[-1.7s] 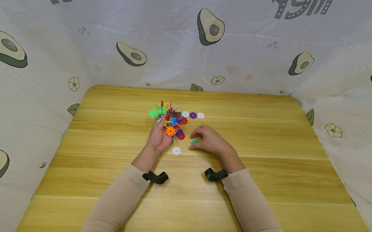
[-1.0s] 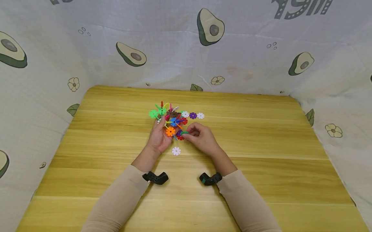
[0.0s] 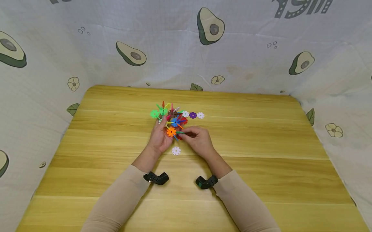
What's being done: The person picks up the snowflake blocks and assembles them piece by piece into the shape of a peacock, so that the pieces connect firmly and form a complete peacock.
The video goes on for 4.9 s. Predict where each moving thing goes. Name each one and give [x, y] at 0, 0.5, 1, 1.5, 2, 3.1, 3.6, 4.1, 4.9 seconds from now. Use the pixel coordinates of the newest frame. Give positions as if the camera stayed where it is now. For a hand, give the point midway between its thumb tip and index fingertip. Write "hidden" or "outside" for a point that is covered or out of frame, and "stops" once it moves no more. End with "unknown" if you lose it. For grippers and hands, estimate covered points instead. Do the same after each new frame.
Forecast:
multicolored snowflake block assembly: [169, 120] [169, 120] [169, 120] [169, 120] [167, 120] [189, 138] [195, 148] stops
dark green snowflake block: [180, 133] [179, 134] [179, 134] [179, 133] [176, 134] [184, 157] [185, 166] stops
left hand: [172, 113] [171, 113] [171, 113] [171, 112] [170, 112] [198, 128] [206, 139] [208, 142] [207, 144]
right hand: [186, 135] [186, 135] [184, 136] [184, 136] [187, 136] [210, 117] [207, 121] stops

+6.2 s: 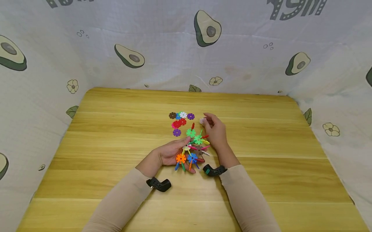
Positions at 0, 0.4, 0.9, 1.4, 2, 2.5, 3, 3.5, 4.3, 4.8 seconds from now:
white snowflake block: [202, 121] [196, 125] [196, 126] [194, 127] [194, 129] [194, 129] [194, 129] [196, 127] [193, 129] [194, 130]
right hand: [210, 117] [206, 123] [205, 123] [204, 126] [204, 127] [204, 127] [204, 128] [206, 125] [205, 127] [205, 129]

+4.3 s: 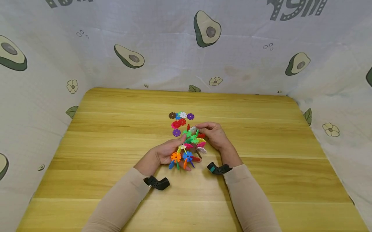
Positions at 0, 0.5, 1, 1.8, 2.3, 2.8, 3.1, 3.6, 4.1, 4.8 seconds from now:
multicolored snowflake block assembly: [188, 148] [189, 150] [190, 148] [188, 145] [187, 145] [187, 143] [187, 143] [187, 145] [189, 144] [174, 125]
white snowflake block: [193, 129] [193, 131] [193, 128] hidden hidden hidden hidden hidden hidden [207, 132]
purple snowflake block: [191, 117] [191, 117] [191, 117] [192, 121] [202, 124] [197, 120] [194, 123] [192, 126] [191, 126] [181, 119]
left hand: [200, 139] [201, 140] [200, 137] [199, 135] [197, 135] [199, 135] [199, 135] [198, 136] [198, 134] [178, 113]
right hand: [205, 128] [204, 130] [204, 127] [195, 121] [205, 126] [202, 120] [202, 122] [200, 124] [199, 124] [193, 116]

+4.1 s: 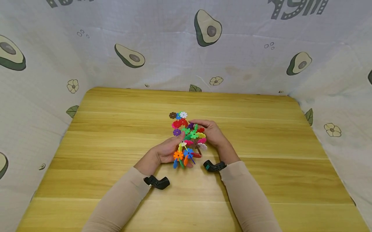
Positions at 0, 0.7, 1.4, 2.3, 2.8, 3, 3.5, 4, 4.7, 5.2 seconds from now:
multicolored snowflake block assembly: [189, 144] [174, 125] [182, 125] [221, 122] [226, 122] stops
white snowflake block: hidden [208, 132] [208, 132] [208, 132] [208, 132] [208, 132] [208, 132] [202, 132] [185, 127] [184, 128]
purple snowflake block: [191, 126] [181, 119] [171, 111] [208, 109] [213, 111] stops
left hand: [198, 133] [178, 113] [183, 117] [186, 121] [184, 123] [185, 126] [184, 133] [186, 136] [183, 128] [182, 129]
right hand: [200, 124] [193, 116] [195, 119] [236, 115] [240, 114] [243, 113] [224, 121] [209, 134] [192, 128] [191, 129]

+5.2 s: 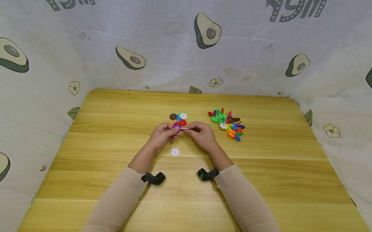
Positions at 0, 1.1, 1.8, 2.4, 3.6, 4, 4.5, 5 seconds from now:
white snowflake block: [184, 129] [176, 120] [176, 120] [172, 118] [169, 125] [169, 125] [170, 126] [165, 125]
purple snowflake block: [177, 128] [174, 125] [175, 127] [173, 123] [175, 122] [175, 122] [176, 123] [171, 121]
white snowflake block: [175, 152] [182, 132] [182, 128] [179, 122] [173, 117] [173, 116] [173, 118] [168, 117]
left hand: [183, 130] [179, 124] [178, 127] [176, 124] [180, 124] [180, 124] [180, 125] [177, 124]

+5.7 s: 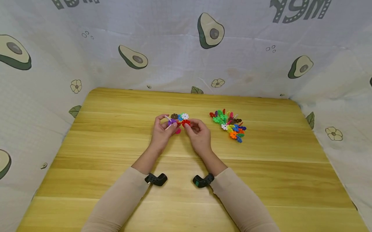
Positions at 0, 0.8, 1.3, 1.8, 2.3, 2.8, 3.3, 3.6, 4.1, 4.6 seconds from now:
multicolored snowflake block assembly: [228, 124] [228, 124] [228, 124] [228, 124] [228, 124] [221, 120] [221, 123] stops
white snowflake block: [168, 127] [169, 128] [170, 129] [175, 133] stops
purple snowflake block: [216, 113] [216, 113] [216, 113] [216, 113] [216, 113] [214, 116] [210, 125] [210, 126] [215, 133] [212, 132]
purple snowflake block: [172, 123] [174, 123] [174, 125] [175, 128] stops
pink snowflake block: [178, 131] [178, 130] [178, 124] [177, 122] [178, 129] stops
right hand: [192, 123] [191, 127] [189, 129] [190, 125] [205, 116] [232, 116] [234, 120] [233, 121] stops

